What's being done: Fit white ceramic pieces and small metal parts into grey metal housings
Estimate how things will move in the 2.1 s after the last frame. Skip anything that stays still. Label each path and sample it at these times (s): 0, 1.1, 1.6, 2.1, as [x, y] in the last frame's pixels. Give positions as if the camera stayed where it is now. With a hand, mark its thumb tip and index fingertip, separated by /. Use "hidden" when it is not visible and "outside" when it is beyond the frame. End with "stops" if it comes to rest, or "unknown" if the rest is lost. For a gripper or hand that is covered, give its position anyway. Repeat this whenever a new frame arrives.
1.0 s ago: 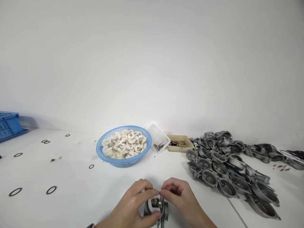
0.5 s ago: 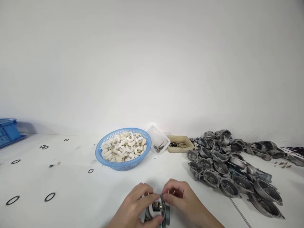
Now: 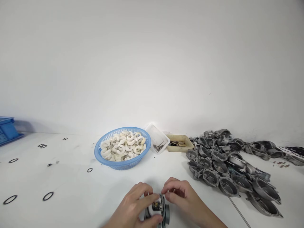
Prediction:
left hand: [159, 211]/[161, 198] [164, 219]/[162, 199] [164, 221]/[161, 201] outside/[162, 202]
right hand: [166, 194]/[161, 197] [167, 210]/[159, 199] [167, 210]/[159, 200] [168, 213]/[155, 197]

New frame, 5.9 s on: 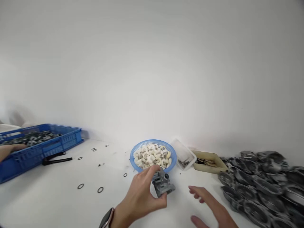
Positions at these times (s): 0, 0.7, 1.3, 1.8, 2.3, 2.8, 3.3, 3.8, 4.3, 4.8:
grey metal housing: [162, 183] [178, 205] [184, 209] [180, 214] [180, 216] [181, 215] [181, 214] [180, 214] [178, 213] [178, 212]
white ceramic piece: hidden hidden hidden hidden hidden hidden [159, 158] [174, 173] [180, 204] [178, 206]
left hand: [160, 193]/[161, 170] [171, 183]/[183, 205] [177, 194]/[179, 200] outside/[187, 199] outside/[187, 200] [176, 227]/[186, 197] outside/[186, 200] [174, 224]/[183, 203] [175, 224]/[183, 201] [176, 224]/[182, 205]
right hand: [196, 210]/[189, 187] [185, 216]/[174, 198] [186, 220]/[189, 197] outside/[187, 197] [177, 174]/[176, 155] [167, 156]/[164, 156] [157, 162]/[157, 157] [172, 183]/[171, 175] [185, 222]/[179, 210] [184, 225]/[176, 202]

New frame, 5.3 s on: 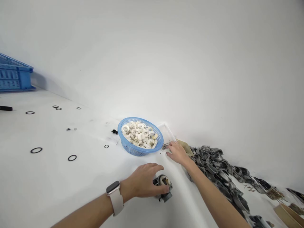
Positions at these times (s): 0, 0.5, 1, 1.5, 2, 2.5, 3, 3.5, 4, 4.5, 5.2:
grey metal housing: [163, 187] [164, 188] [164, 187] [164, 187] [164, 188] [163, 188] [163, 186] [175, 184] [183, 187] [167, 186] [167, 186]
small metal pin: hidden hidden hidden hidden hidden hidden hidden hidden hidden [175, 173] [168, 177]
left hand: [168, 189]/[164, 171] [168, 201]/[168, 173] [169, 202]/[168, 174] [169, 203]/[168, 175] [169, 204]/[168, 175] [169, 204]/[168, 176] [165, 200]/[165, 179] [176, 182]/[182, 173] [185, 179]/[195, 177] [164, 192]/[172, 179] [166, 191]/[171, 181]
right hand: [167, 152]/[166, 149] [164, 151]/[163, 149] [162, 151]/[163, 148] [162, 147]/[164, 143] [160, 148]/[162, 143] [159, 146]/[161, 142] [176, 167]/[176, 167] [181, 180]/[182, 180] [184, 180]/[185, 182] [176, 174]/[173, 173] [170, 176]/[168, 176]

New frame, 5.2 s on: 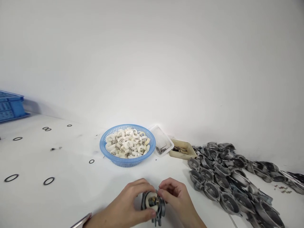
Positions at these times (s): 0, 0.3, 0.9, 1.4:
right hand: [158, 190]/[159, 189] [159, 191]/[160, 190] [162, 204]/[156, 191] [160, 207]/[158, 195]

